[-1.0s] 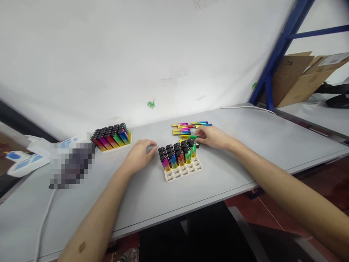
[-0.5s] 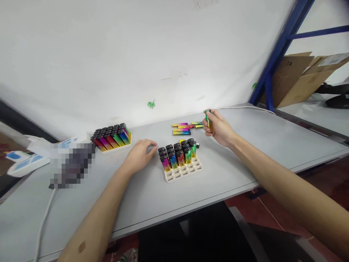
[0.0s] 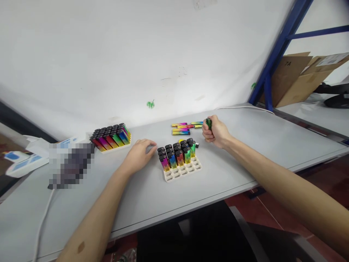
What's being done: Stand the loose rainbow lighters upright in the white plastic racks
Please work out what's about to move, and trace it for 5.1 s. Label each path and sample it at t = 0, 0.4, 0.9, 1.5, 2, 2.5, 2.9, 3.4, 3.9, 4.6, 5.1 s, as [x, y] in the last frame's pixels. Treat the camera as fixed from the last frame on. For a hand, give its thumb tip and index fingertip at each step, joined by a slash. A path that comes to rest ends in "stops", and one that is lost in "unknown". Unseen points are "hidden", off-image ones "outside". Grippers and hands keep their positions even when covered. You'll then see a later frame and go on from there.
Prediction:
green and gold lighter: [209, 125] [207, 126] [207, 126] [204, 139] [197, 150] [194, 151] stops
silver and gold lighter: [184, 141] [184, 141] [184, 141] [184, 141] [184, 141] [184, 141] [184, 141] [187, 141] [204, 128] [209, 126] [210, 126]
right hand: [205, 117]/[209, 127] [205, 116]/[207, 128] [207, 115]/[204, 126] [205, 131]/[205, 132] [199, 150]/[199, 145] [195, 154]/[200, 149] [200, 147]/[200, 146] [195, 145]/[199, 142] [200, 118]/[198, 124] [206, 119]/[212, 129] [206, 119]/[212, 129]

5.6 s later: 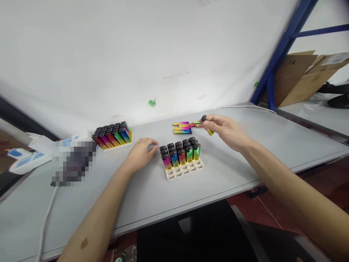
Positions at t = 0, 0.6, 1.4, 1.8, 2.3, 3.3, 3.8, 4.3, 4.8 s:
silver and gold lighter: [208, 126] [171, 167] [168, 166] stops
blue and gold lighter: [183, 132] [183, 132] [183, 132] [186, 133] [205, 120] [203, 123] [204, 122] [198, 124] [176, 164]
right hand: [202, 121]/[204, 129] [169, 172]/[170, 167] [188, 119]/[189, 123] [193, 136]/[194, 132] [202, 112]/[202, 114] [202, 112]/[203, 126] [203, 114]/[202, 125] [196, 116]/[199, 121] [178, 167]/[175, 161]

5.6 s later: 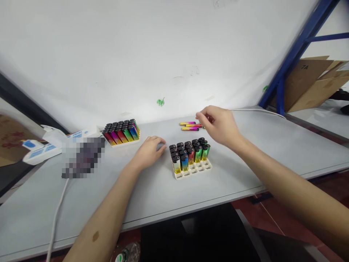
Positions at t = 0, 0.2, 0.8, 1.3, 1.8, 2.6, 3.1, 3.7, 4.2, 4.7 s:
magenta and gold lighter: [190, 129] [191, 130] [212, 120] [211, 122] [210, 124] [205, 124] [198, 157] [193, 160] stops
right hand: [198, 116]/[199, 124] [197, 128]/[196, 126] [210, 112]/[207, 113] [209, 116]/[211, 124] [208, 114]/[209, 126] [202, 119]/[205, 124] [201, 160]/[205, 147] [196, 163]/[196, 160] [196, 161]/[195, 159] [196, 120]/[194, 118]

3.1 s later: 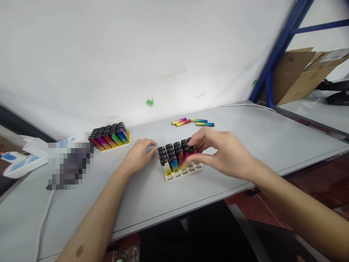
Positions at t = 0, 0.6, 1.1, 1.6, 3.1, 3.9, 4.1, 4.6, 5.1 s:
red and gold lighter: [184, 122] [184, 122] [184, 122] [184, 122] [201, 120] [199, 122] [199, 122] [197, 123] [203, 130]
right hand: [188, 162]/[191, 148] [185, 164]/[185, 161] [185, 162]/[184, 160] [187, 119]/[185, 117] [200, 106]/[195, 117] [196, 112]/[199, 125] [196, 116]/[200, 124] [195, 115]/[193, 122] [204, 120]/[204, 114]

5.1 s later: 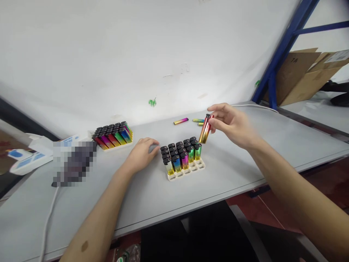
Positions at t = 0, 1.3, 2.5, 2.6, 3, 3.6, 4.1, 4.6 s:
red and gold lighter: [206, 130] [192, 157] stops
magenta and gold lighter: [181, 121] [181, 121] [203, 117] [204, 119] [201, 123] [201, 124] [201, 124] [215, 130]
right hand: [207, 120]/[206, 114] [198, 158]/[194, 155] [197, 107]/[202, 110] [201, 105]/[200, 116] [198, 116]/[201, 126] [198, 115]/[200, 126] [201, 114]/[195, 124] [209, 124]/[213, 128]

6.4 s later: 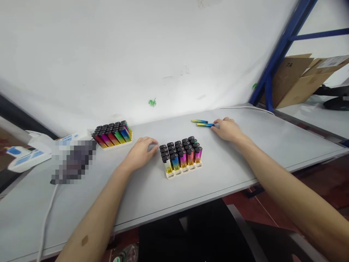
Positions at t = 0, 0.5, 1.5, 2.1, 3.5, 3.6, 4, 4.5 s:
blue and gold lighter: [206, 125] [217, 120] [213, 126] [213, 126] [170, 164] stops
right hand: [212, 127]/[215, 124] [213, 111]/[217, 114] [210, 118]/[212, 128] [211, 119]/[211, 127] [168, 172]/[167, 163] [168, 172]/[168, 163] [168, 168]/[171, 166] [203, 118]/[202, 116]

